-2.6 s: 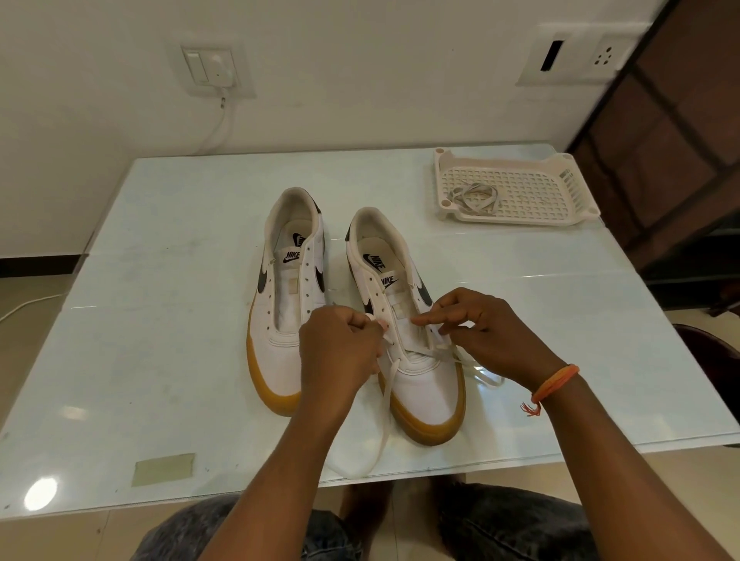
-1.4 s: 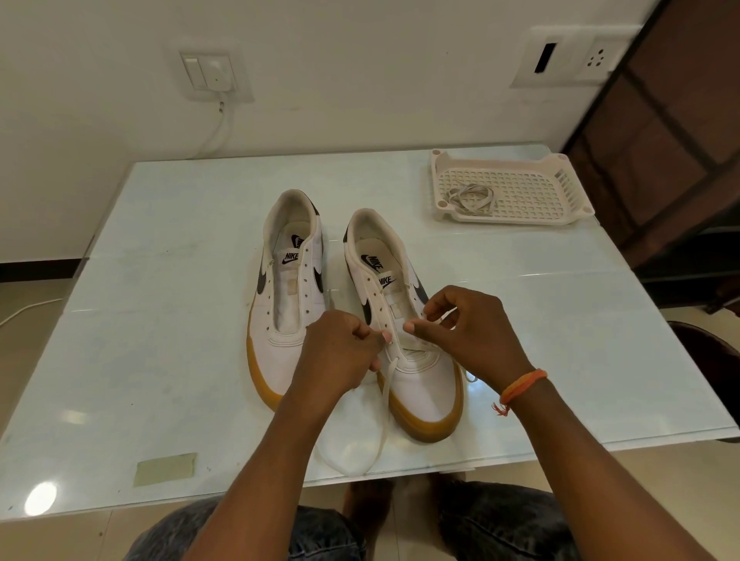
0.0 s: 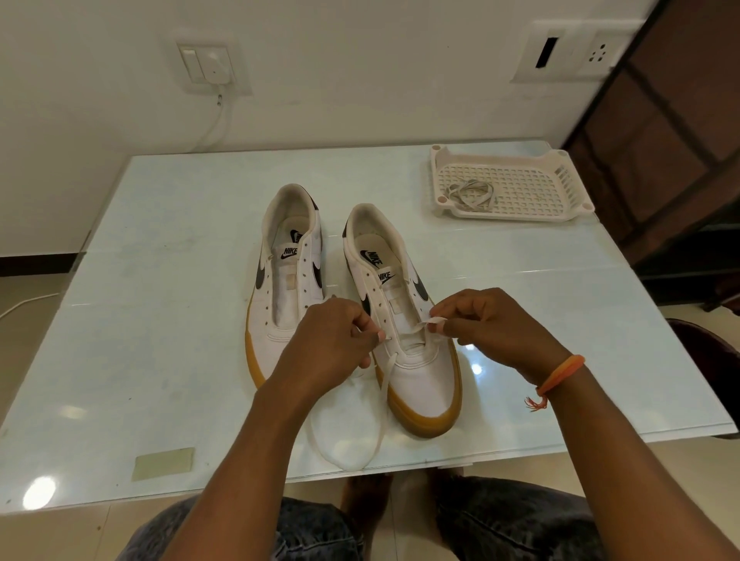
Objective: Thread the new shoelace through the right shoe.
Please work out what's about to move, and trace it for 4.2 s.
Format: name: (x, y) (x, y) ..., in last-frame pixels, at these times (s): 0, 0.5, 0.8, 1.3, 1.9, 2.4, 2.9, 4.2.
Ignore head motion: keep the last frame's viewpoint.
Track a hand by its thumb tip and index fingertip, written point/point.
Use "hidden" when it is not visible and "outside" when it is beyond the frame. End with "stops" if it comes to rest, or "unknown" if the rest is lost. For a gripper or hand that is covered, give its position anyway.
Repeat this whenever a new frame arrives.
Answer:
right hand: (435, 323)/(430, 322) (451, 319)/(436, 312) (438, 306)/(453, 301) (441, 324)/(435, 332) (437, 322)/(449, 325) (440, 326)/(428, 336) (442, 309)/(455, 310) (455, 305)/(433, 277)

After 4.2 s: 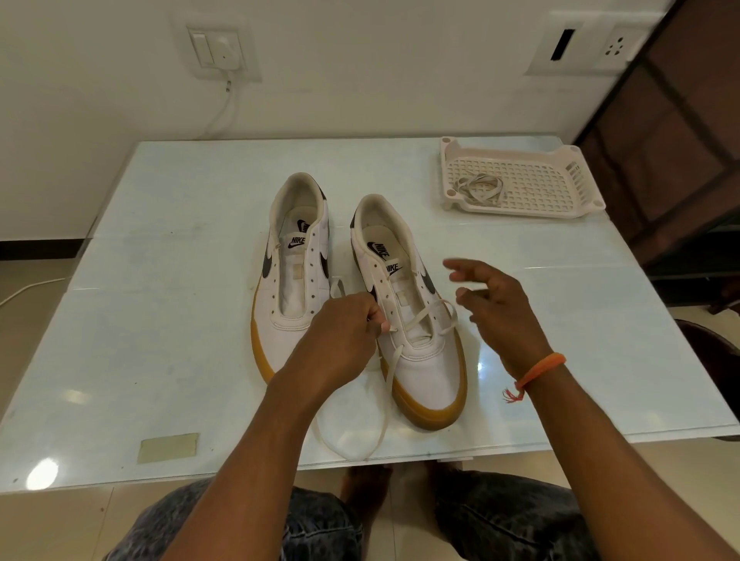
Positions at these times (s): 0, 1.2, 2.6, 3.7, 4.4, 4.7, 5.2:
white shoelace: (406, 339) (380, 324) (408, 335) (368, 395) (391, 349) (400, 343) (414, 358)
left hand: (382, 317)/(379, 326) (311, 278)/(303, 277) (397, 340)/(383, 335) (356, 353)/(374, 359) (323, 353)/(299, 322) (324, 364)/(322, 334) (433, 312)/(436, 314)
right hand: (463, 299)/(441, 270) (463, 318)/(418, 306) (457, 310)/(442, 302) (377, 431)/(380, 397) (462, 334)/(449, 343) (502, 279)/(490, 279) (483, 294)/(467, 294)

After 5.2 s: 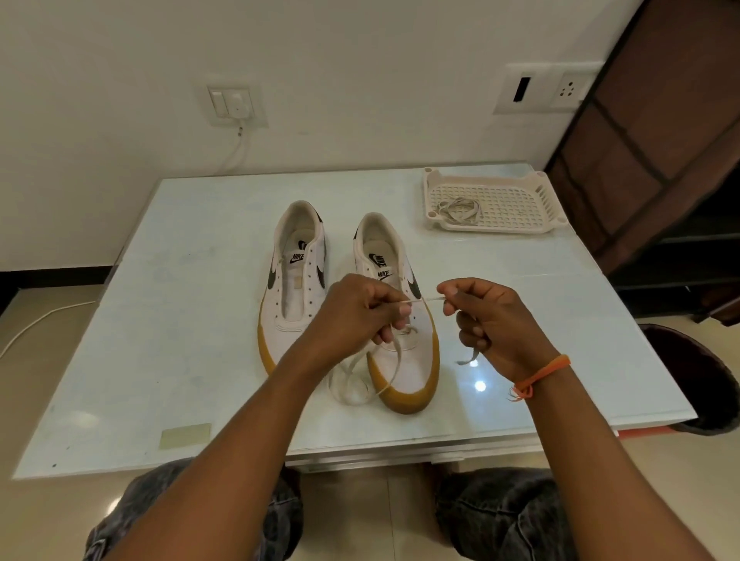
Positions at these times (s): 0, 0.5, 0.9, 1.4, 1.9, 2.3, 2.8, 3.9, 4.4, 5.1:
white shoelace: (393, 347) (377, 335) (392, 328) (379, 351) (393, 330) (403, 326) (406, 328) (407, 330) (385, 332) (391, 330)
left hand: (406, 307)/(410, 309) (337, 317)/(337, 317) (395, 287)/(406, 271) (422, 291)/(417, 292) (416, 308)/(417, 313) (392, 299)/(391, 300) (399, 311)/(406, 318) (416, 318)/(410, 321) (360, 282)/(380, 268) (366, 298)/(392, 292)
right hand: (449, 293)/(437, 294) (466, 297)/(452, 285) (435, 302)/(413, 298) (432, 292)/(411, 276) (423, 308)/(414, 299) (442, 296)/(430, 304) (429, 318)/(424, 316) (435, 308)/(431, 312) (444, 297)/(459, 290) (475, 300)/(477, 284)

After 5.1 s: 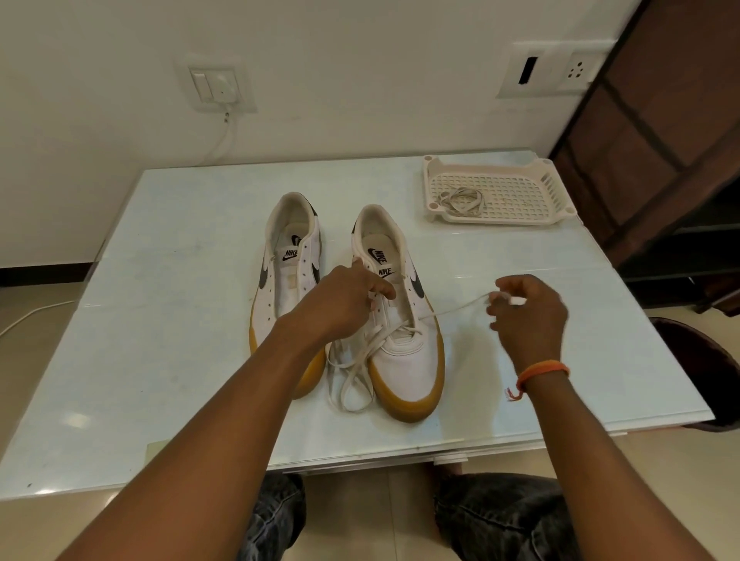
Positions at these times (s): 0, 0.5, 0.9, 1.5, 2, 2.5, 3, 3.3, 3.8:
white shoelace: (393, 332) (395, 333) (392, 334) (395, 332) (398, 331) (403, 332) (408, 331) (418, 327) (404, 329)
left hand: (366, 298)/(394, 291) (383, 300)/(392, 295) (382, 300)/(390, 298) (379, 301)/(388, 303) (377, 301)/(386, 303) (397, 301)/(399, 291) (408, 317)/(412, 316) (407, 313)/(403, 311) (401, 290)/(403, 291)
right hand: (483, 298)/(485, 282) (484, 294)/(479, 298) (422, 323)/(422, 318) (424, 324)/(420, 302) (478, 301)/(469, 300) (429, 316)/(424, 317) (424, 315)/(427, 313) (425, 308)/(426, 317) (430, 306)/(440, 324)

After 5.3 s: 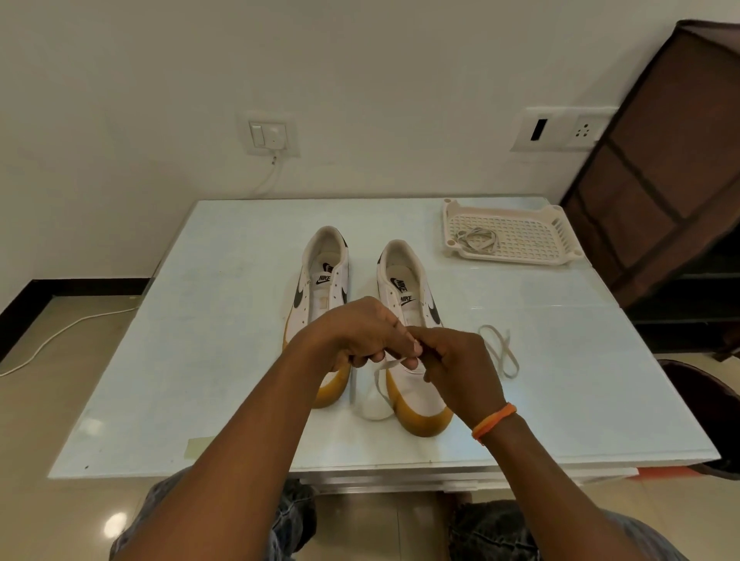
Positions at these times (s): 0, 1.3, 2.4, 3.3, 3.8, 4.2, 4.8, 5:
white shoelace: (386, 365) (421, 346) (418, 341) (417, 342) (419, 356) stops
left hand: (412, 353)/(407, 354) (369, 348)/(359, 349) (389, 273)/(410, 266) (406, 269)/(413, 277) (420, 322)/(417, 319) (415, 316)/(408, 310) (419, 325)/(421, 321) (422, 325)/(422, 321)
right hand: (414, 340)/(401, 325) (459, 337)/(460, 339) (411, 360)/(419, 379) (313, 407)/(320, 420) (456, 330)/(455, 329) (446, 337)/(448, 334) (437, 339)/(439, 329) (436, 340)/(438, 330)

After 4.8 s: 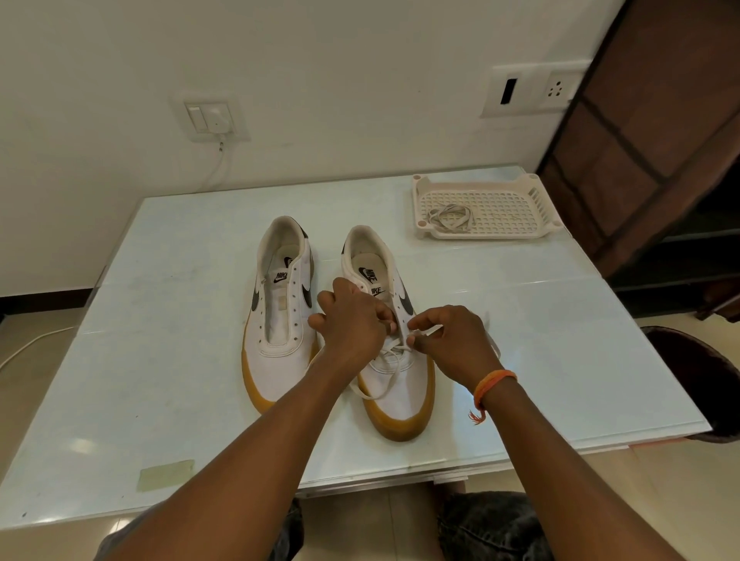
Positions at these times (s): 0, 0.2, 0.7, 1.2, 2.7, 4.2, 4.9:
white shoelace: (392, 356) (391, 356) (391, 352) (402, 344) (384, 344) stops
left hand: (388, 319)/(391, 314) (392, 318)/(392, 314) (400, 320)/(398, 314) (395, 319)/(389, 320) (372, 301)/(377, 292) (388, 350)/(371, 347) (375, 323)/(367, 311)
right hand: (408, 333)/(410, 321) (408, 333)/(410, 322) (405, 320)/(407, 318) (472, 288)/(463, 288) (413, 315)/(417, 318) (408, 322)/(408, 317) (407, 325)/(409, 319)

